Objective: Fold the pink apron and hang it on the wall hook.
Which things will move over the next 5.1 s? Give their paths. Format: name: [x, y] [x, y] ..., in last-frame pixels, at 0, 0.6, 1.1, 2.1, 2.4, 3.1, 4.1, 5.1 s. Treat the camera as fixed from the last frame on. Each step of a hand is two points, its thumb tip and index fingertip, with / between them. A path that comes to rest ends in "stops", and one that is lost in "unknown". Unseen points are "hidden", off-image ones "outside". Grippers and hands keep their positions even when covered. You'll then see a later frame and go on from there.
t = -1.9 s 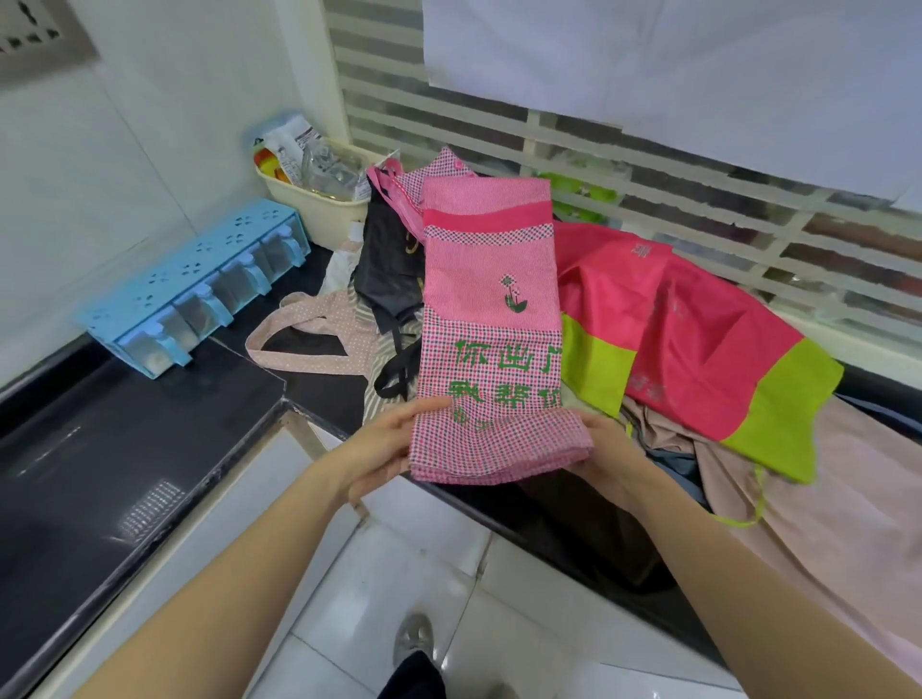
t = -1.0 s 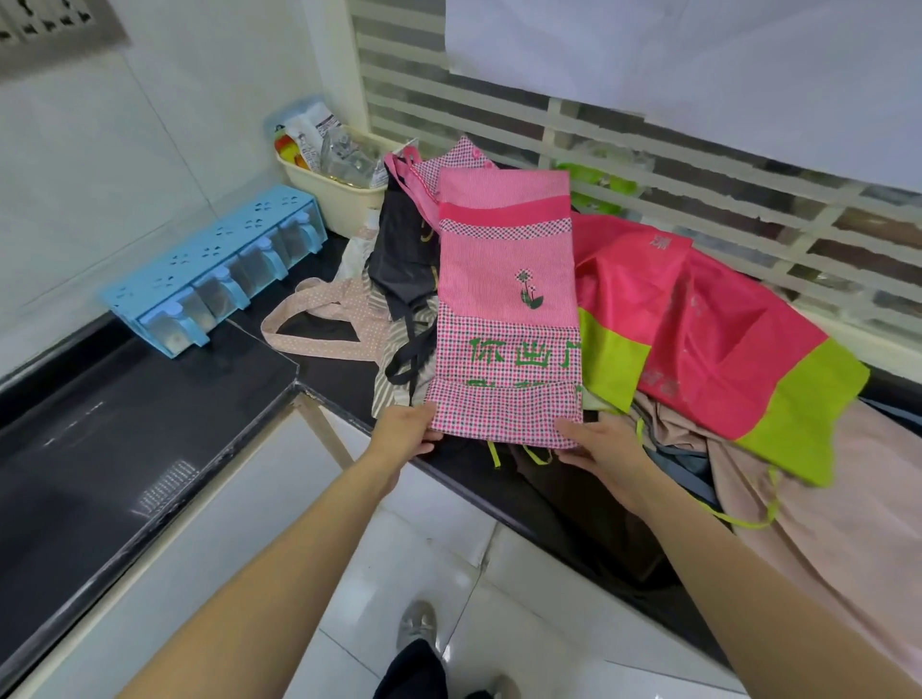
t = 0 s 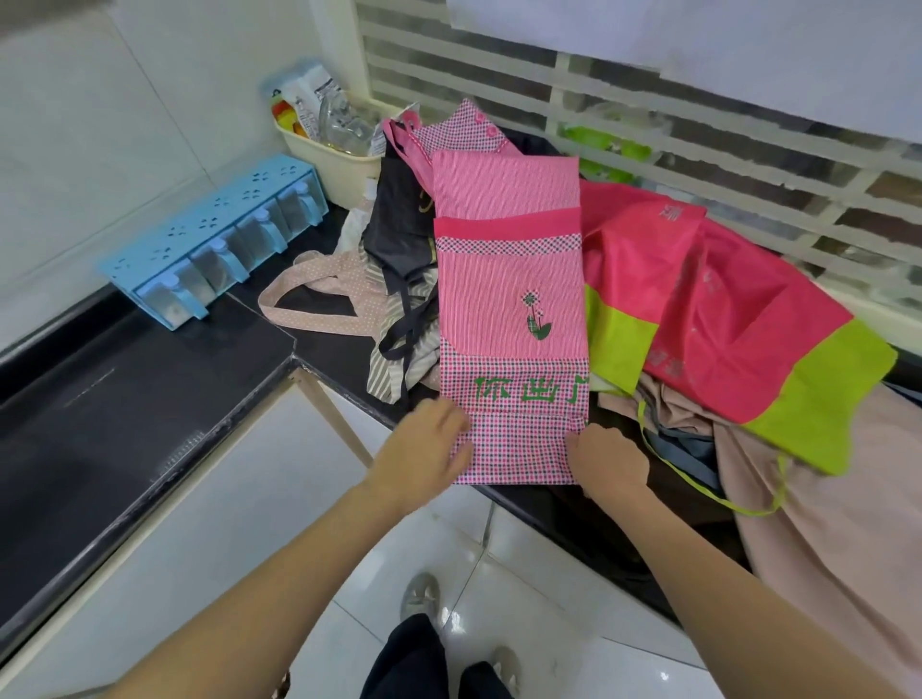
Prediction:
pink checkered apron: [510, 310] [508, 303] [504, 294] [500, 309] [505, 294] [514, 323] [514, 323] [513, 343]
left hand: [471, 437]/[460, 427] [466, 458]/[488, 405] [438, 403]/[443, 422] [473, 517]/[495, 446] [455, 448]/[467, 421] [431, 411]/[422, 416] [459, 416]/[453, 393] [446, 423]/[437, 402]
right hand: [581, 431]/[587, 449] [546, 472]/[538, 411] [561, 418]/[572, 439] [553, 458]/[561, 407] [551, 487]/[541, 419] [566, 425]/[575, 454] [548, 445]/[553, 437] [570, 430]/[573, 437]

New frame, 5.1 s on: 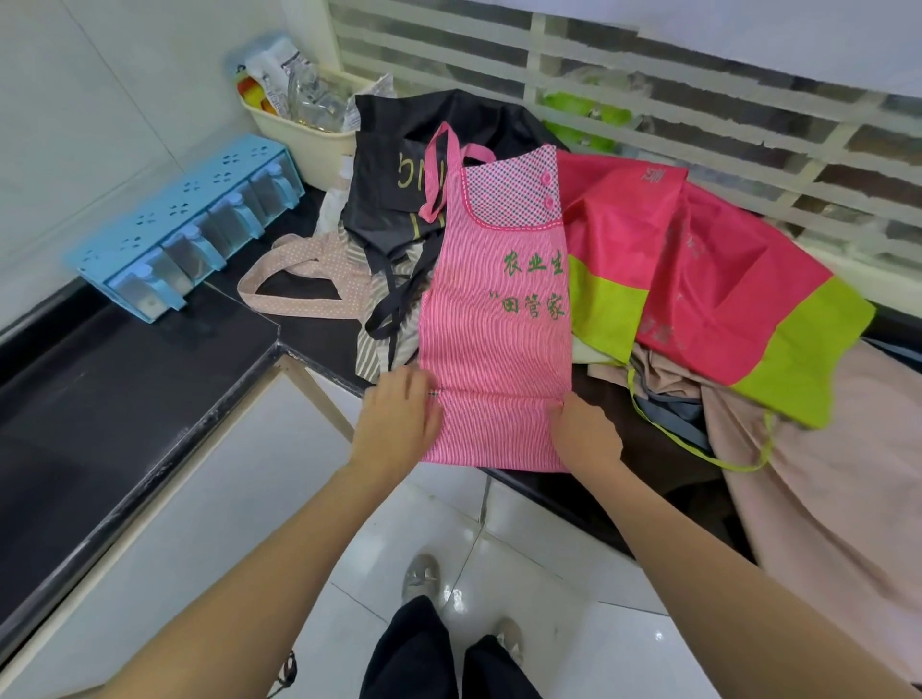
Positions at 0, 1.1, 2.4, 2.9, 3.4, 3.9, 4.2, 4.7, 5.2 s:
pink checkered apron: [501, 317] [506, 333] [511, 365] [511, 370] [508, 377] [523, 413] [520, 409] [506, 380] [520, 392]
left hand: [437, 400]/[428, 380] [429, 396]/[413, 418] [446, 385]/[431, 361] [474, 440]/[494, 371] [463, 400]/[465, 374] [506, 450]/[513, 382] [478, 441]/[513, 390] [475, 360]/[462, 336] [513, 253]/[521, 251]
right hand: [561, 401]/[565, 408] [542, 397]/[557, 415] [543, 391]/[557, 405] [538, 401]/[569, 354] [538, 411]/[541, 385] [553, 407]/[586, 402] [537, 459]/[536, 402] [535, 382]/[557, 356] [537, 395]/[529, 378]

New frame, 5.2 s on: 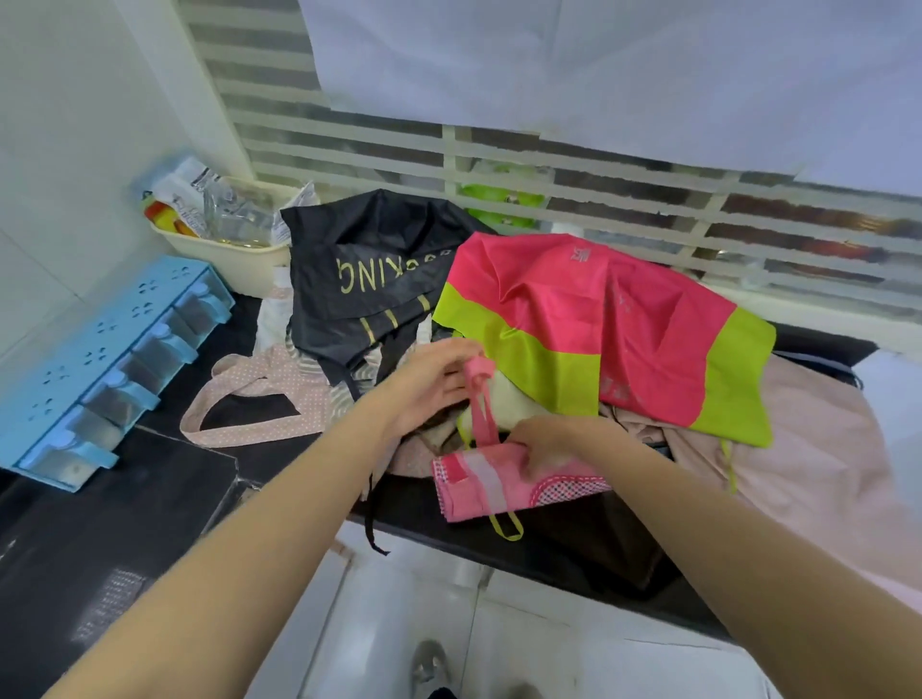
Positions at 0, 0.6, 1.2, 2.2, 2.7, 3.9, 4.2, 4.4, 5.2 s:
pink checkered apron: [511, 480] [592, 340] [637, 302] [620, 199] [584, 214] [514, 60] [501, 81] [490, 140] [496, 169]
left hand: [478, 350]/[486, 350] [498, 321]/[484, 313] [502, 105]/[515, 144] [535, 167]/[544, 120] [566, 208]/[593, 166] [470, 98]/[490, 72] [467, 139]/[486, 118] [458, 187]/[481, 167] [469, 138]/[469, 131]
right hand: [525, 476]/[512, 455] [624, 343]/[619, 330] [671, 280]/[648, 277] [631, 206]/[630, 185] [613, 196]/[590, 180] [609, 155]/[601, 166] outside [578, 25]/[562, 50] [476, 63]/[523, 102]

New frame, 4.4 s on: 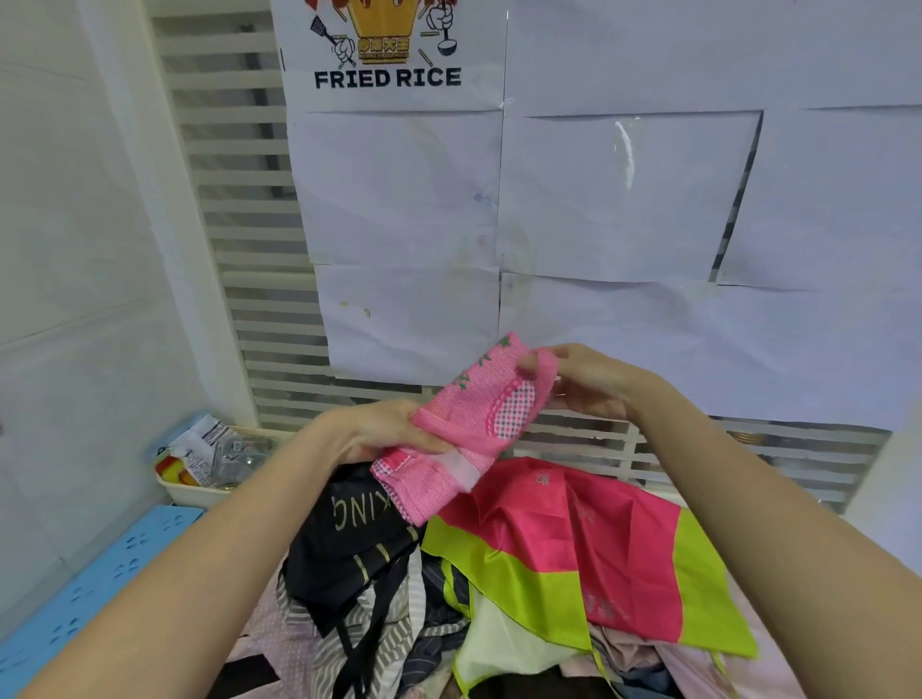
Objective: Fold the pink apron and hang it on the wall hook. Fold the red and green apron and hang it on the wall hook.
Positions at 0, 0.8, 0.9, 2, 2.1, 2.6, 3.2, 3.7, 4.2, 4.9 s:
pink checkered apron: [468, 425] [473, 439] [462, 429] outside outside hidden hidden hidden hidden outside
left hand: [448, 456]/[463, 442] [453, 422]/[452, 417] [445, 409]/[441, 403] outside unknown
right hand: [513, 365]/[506, 374] [453, 377]/[485, 398] [443, 358]/[469, 384] outside outside unknown

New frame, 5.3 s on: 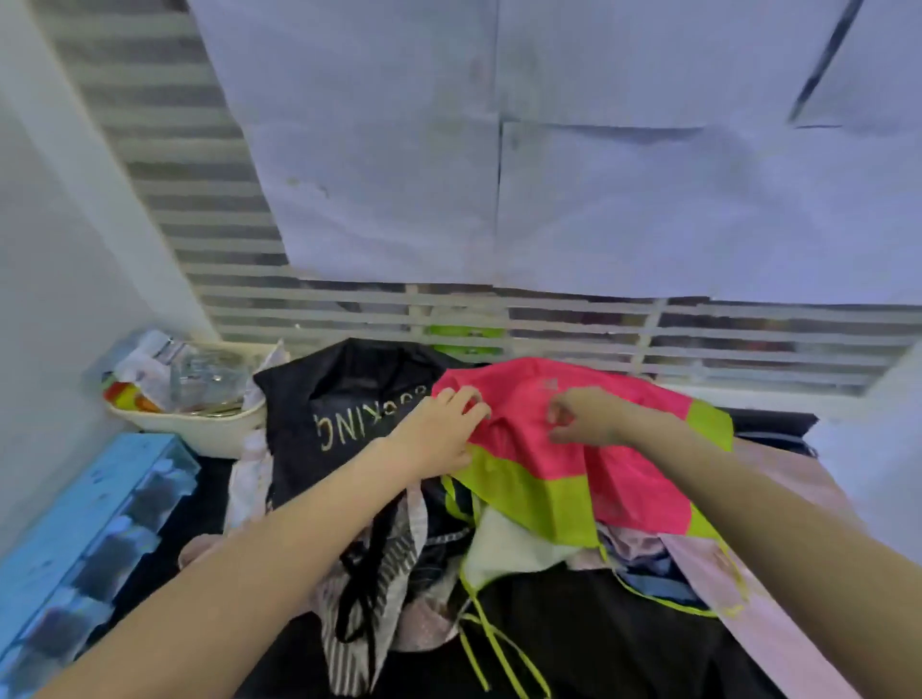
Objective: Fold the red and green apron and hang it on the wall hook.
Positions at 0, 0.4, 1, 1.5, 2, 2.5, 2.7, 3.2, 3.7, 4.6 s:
red and green apron: [576, 458] [593, 435] [777, 199] [733, 537] outside [648, 597] [614, 496] [698, 682] [627, 552] outside
left hand: [468, 441]/[481, 407] [546, 524]/[540, 450] outside [554, 220]/[560, 225] [893, 417]/[894, 362] outside outside outside/[909, 148] outside outside
right hand: [548, 435]/[552, 422] [575, 496]/[589, 493] outside outside outside/[909, 389] [705, 588]/[701, 532] [722, 487]/[760, 492] [818, 166]/[801, 205] [744, 346]/[788, 358] unknown

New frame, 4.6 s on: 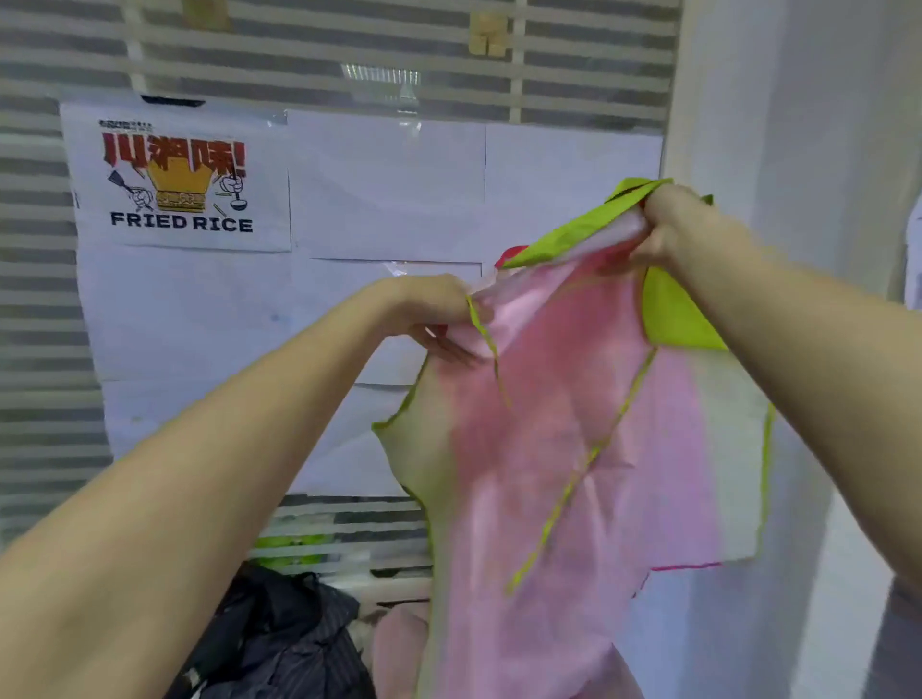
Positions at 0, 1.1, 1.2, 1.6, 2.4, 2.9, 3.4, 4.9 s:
red and green apron: [569, 447] outside outside outside outside outside outside outside
left hand: [491, 325]/[490, 330] outside outside [204, 633]/[221, 609] [398, 687]/[395, 602] [337, 654]/[351, 643] outside/[383, 652] outside
right hand: [634, 182]/[608, 189] [307, 584]/[294, 578] [322, 578]/[308, 585] [304, 585]/[291, 567] [441, 608]/[433, 611] [511, 604]/[502, 599] outside/[488, 645] outside

